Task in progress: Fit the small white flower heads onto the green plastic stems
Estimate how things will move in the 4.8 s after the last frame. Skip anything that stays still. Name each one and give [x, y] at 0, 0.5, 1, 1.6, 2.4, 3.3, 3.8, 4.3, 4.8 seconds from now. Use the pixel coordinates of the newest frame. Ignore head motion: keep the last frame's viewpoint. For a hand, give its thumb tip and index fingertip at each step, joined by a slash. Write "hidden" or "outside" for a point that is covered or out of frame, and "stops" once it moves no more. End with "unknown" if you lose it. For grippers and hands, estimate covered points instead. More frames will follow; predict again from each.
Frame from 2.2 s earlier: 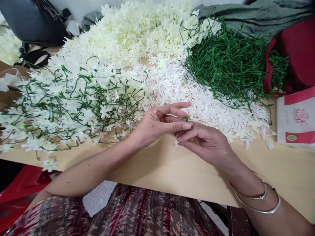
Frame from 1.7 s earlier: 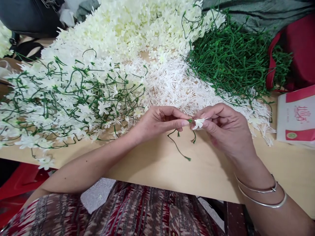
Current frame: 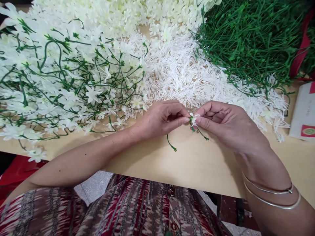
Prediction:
left hand: [191, 121]/[187, 123] [190, 120]/[187, 124] [191, 119]/[189, 122] [190, 119]/[188, 123] [190, 117]/[191, 117] [188, 118]/[188, 121] [189, 117]/[190, 116] [188, 116]/[189, 118] [187, 118]/[187, 120]
right hand: [188, 121]/[196, 122] [188, 121]/[195, 120] [192, 117]/[197, 116] [189, 120]/[195, 120] [192, 115]/[197, 119] [187, 116]/[193, 119] [195, 116]/[195, 109] [188, 119]/[196, 115] [189, 117]/[195, 120]

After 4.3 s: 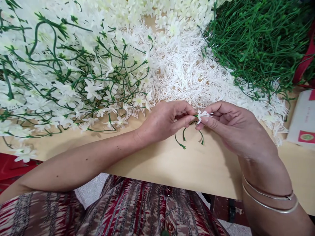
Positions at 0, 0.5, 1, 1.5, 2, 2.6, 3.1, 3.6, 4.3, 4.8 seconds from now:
green plastic stem: [176, 134] [174, 137] [176, 137] [161, 133] [160, 132] [158, 121] stops
small white flower head: [201, 117] [200, 119] [203, 117] [193, 135] [186, 123] [185, 123] [185, 123] [185, 123] [185, 123] hidden
handful of white flower heads: hidden hidden hidden hidden hidden hidden hidden outside [180, 52] [196, 98]
left hand: [194, 118]/[194, 119] [192, 119]/[191, 122] [193, 118]/[193, 120] [184, 131]/[185, 133] [171, 120]/[179, 124] [182, 105]/[194, 104] [185, 60]/[194, 49] [186, 15]/outside unknown
right hand: [195, 121]/[202, 117] [196, 119]/[201, 122] [197, 120]/[203, 116] [207, 115]/[207, 117] [212, 115]/[212, 119] [215, 105]/[211, 106] [209, 106]/[204, 108] [205, 106]/[199, 108] [204, 106]/[198, 109] [218, 101]/[213, 103]

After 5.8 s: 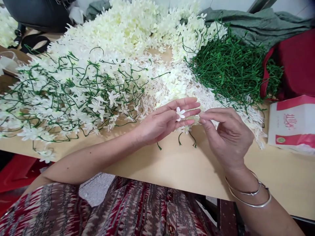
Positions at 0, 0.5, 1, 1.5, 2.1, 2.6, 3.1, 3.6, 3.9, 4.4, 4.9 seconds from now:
green plastic stem: [158, 144] [158, 144] [158, 144] [158, 144] [158, 144] [160, 143] [172, 134] [169, 129] [167, 131] stops
small white flower head: [180, 114] [185, 123] [189, 123] [195, 123] [205, 115] [204, 115] [188, 128] [187, 133] [184, 135] [185, 130] [184, 131]
left hand: [182, 119]/[198, 102] [193, 113]/[206, 110] [203, 122]/[204, 100] [198, 121]/[202, 84] [185, 116]/[189, 118] [161, 145]/[162, 148] [183, 136]/[180, 136] [181, 131]/[177, 133] [182, 135]/[178, 135] [181, 134]/[183, 131] [181, 132]/[180, 131]
right hand: [200, 120]/[198, 119] [189, 125]/[191, 122] [189, 126]/[186, 118] [195, 123]/[194, 124] [205, 116]/[209, 120] [203, 115]/[208, 117] [186, 129]/[189, 127] [185, 133]/[190, 129] [181, 134]/[187, 132] [181, 131]/[189, 128] [181, 131]/[188, 128]

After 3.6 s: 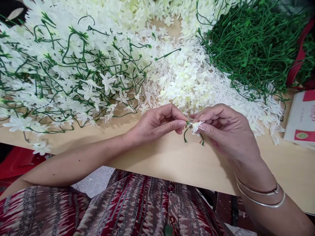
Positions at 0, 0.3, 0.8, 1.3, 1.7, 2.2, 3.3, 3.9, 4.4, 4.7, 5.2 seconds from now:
green plastic stem: [177, 123] [173, 124] [173, 121] [172, 121] [166, 134] [166, 136] [168, 135] [147, 106] hidden hidden hidden
small white flower head: [196, 127] [192, 129] [194, 122] [192, 124] [190, 124] [188, 127] [189, 124] [166, 86] hidden hidden hidden
left hand: [190, 125]/[184, 126] [190, 128]/[185, 128] [189, 127]/[190, 124] [189, 125]/[187, 124] [188, 126]/[183, 126] [185, 126]/[183, 128] [183, 124]/[182, 126] [158, 81]/[159, 78] [161, 88]/[162, 84] [178, 115]/[181, 114] [175, 111]/[179, 111]
right hand: [194, 126]/[200, 122] [188, 127]/[196, 125] [189, 124]/[198, 121] [189, 124]/[197, 121] [184, 127]/[193, 122] [181, 128]/[192, 125] [182, 125]/[189, 121] [206, 113]/[210, 109] [210, 107]/[214, 108] [210, 108]/[209, 111] [205, 109]/[204, 111]

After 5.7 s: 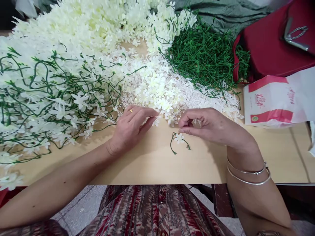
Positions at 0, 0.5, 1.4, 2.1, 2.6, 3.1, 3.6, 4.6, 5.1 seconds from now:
small white flower head: [179, 138] [178, 138] [184, 127] [184, 127] [184, 127] hidden hidden hidden hidden
small white flower head: [157, 121] [157, 121] [157, 121] [161, 132] [156, 119] [159, 122] [163, 127] [167, 130] [220, 138]
left hand: [154, 117]/[156, 116] [155, 119]/[157, 120] [153, 118]/[155, 120] [159, 131]/[159, 132] [155, 120]/[156, 116] [156, 125]/[161, 121] [157, 130]/[165, 126] [158, 134]/[164, 133] [164, 142]/[171, 142]
right hand: [178, 129]/[182, 132] [181, 138]/[185, 141] [193, 100]/[192, 99] [204, 103]/[200, 103] [204, 105]/[202, 106] [164, 131]/[169, 134] [162, 131]/[166, 135] [165, 133]/[167, 138] [211, 139]/[224, 140]

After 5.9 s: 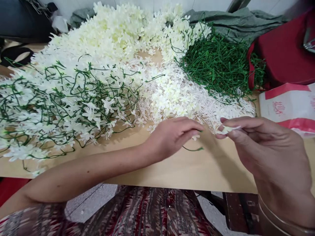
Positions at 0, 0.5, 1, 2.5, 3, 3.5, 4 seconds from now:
green plastic stem: [187, 145] [162, 142] [164, 146] [165, 152] [166, 146] [168, 145] [174, 136]
small white flower head: [228, 130] [184, 129] [179, 133] [178, 138] [179, 133] [178, 135] [174, 136]
left hand: [198, 132]/[204, 132] [174, 129]/[171, 128] [175, 135]/[175, 133] [173, 137]/[173, 138] [175, 135]/[177, 131] [174, 135]/[175, 136] [171, 133]/[172, 136]
right hand: [219, 129]/[224, 122] [181, 128]/[183, 128] [178, 132]/[179, 133] [176, 137]/[178, 139] [177, 133]/[181, 132] [176, 135]/[177, 132] [174, 135]/[174, 134]

